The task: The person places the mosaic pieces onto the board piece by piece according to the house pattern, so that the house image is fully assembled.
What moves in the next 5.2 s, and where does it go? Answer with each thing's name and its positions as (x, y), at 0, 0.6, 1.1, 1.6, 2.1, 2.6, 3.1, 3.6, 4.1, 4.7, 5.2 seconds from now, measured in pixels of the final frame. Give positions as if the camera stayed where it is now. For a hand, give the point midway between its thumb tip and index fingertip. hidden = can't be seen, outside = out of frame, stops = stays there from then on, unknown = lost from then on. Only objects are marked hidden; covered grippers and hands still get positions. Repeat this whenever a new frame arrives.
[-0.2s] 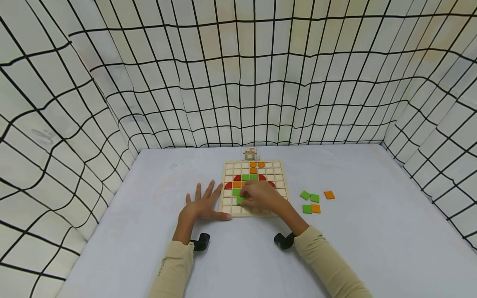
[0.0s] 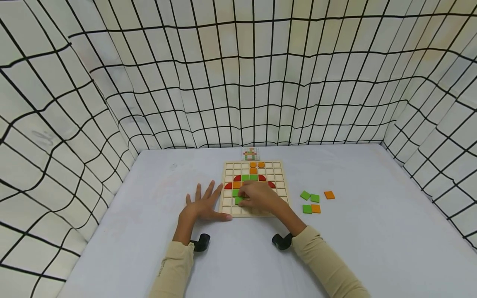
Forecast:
green square tile: (305, 195) (305, 195) (305, 195) (305, 195) (305, 195) (305, 195) (305, 195) (305, 194) (305, 195) (290, 195) (273, 198)
right hand: (230, 201) (227, 202) (227, 202) (232, 201) (247, 196) (267, 192) (290, 193) (295, 196) (295, 197) (280, 196) (263, 197)

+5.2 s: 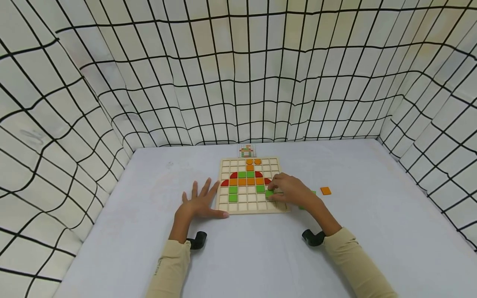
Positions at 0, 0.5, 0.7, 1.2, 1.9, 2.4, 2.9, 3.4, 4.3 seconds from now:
right hand: (260, 195) (252, 197) (251, 197) (251, 198) (261, 197) (279, 200) (290, 205) (293, 206) (289, 203)

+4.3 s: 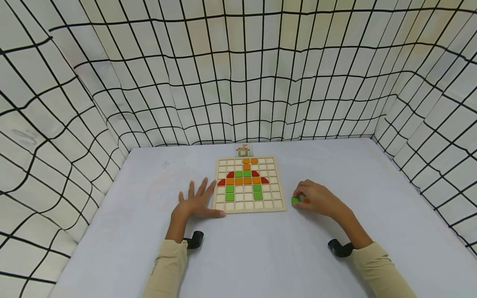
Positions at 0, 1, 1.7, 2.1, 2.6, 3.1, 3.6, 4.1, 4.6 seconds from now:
green square tile: (295, 201) (273, 195) (246, 204) (235, 206) (229, 206) stops
right hand: (285, 202) (262, 197) (236, 204) (225, 206) (220, 208) (219, 208) (220, 208) (234, 197) (263, 194)

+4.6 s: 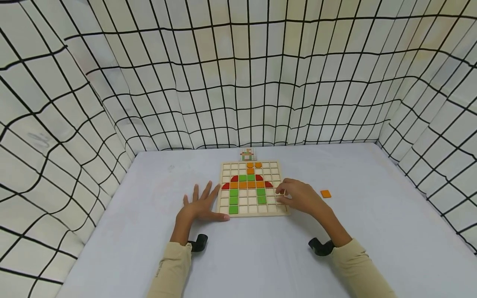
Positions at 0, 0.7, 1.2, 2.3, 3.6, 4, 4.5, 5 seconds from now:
orange square tile: hidden hidden (312, 207) (298, 207) (243, 209) stops
right hand: (267, 197) (297, 205) (303, 208) (289, 208) (235, 209) (234, 210) (238, 208) (261, 196)

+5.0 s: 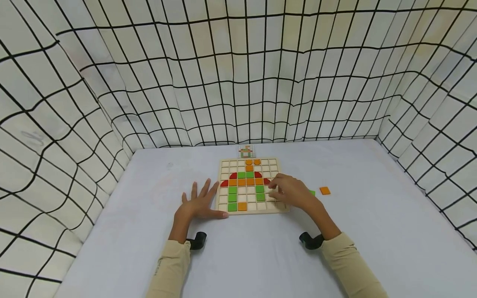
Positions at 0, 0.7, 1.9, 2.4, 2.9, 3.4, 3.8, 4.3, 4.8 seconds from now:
orange square tile: (325, 190) hidden (325, 190) (316, 187) (300, 191) (278, 197) (259, 204) (252, 205) (252, 206)
right hand: (260, 193) (298, 187) (315, 191) (306, 189) (290, 192) (268, 198) (249, 205) (241, 206) (242, 207)

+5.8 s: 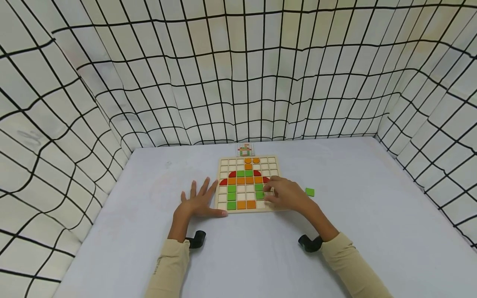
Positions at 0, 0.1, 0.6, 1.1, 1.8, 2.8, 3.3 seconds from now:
green square tile: (310, 192) (310, 192) (310, 192) (311, 193) (308, 193) (271, 201) (260, 204)
right hand: (255, 196) (261, 194) (292, 191) (302, 193) (299, 193) (262, 201) (252, 204)

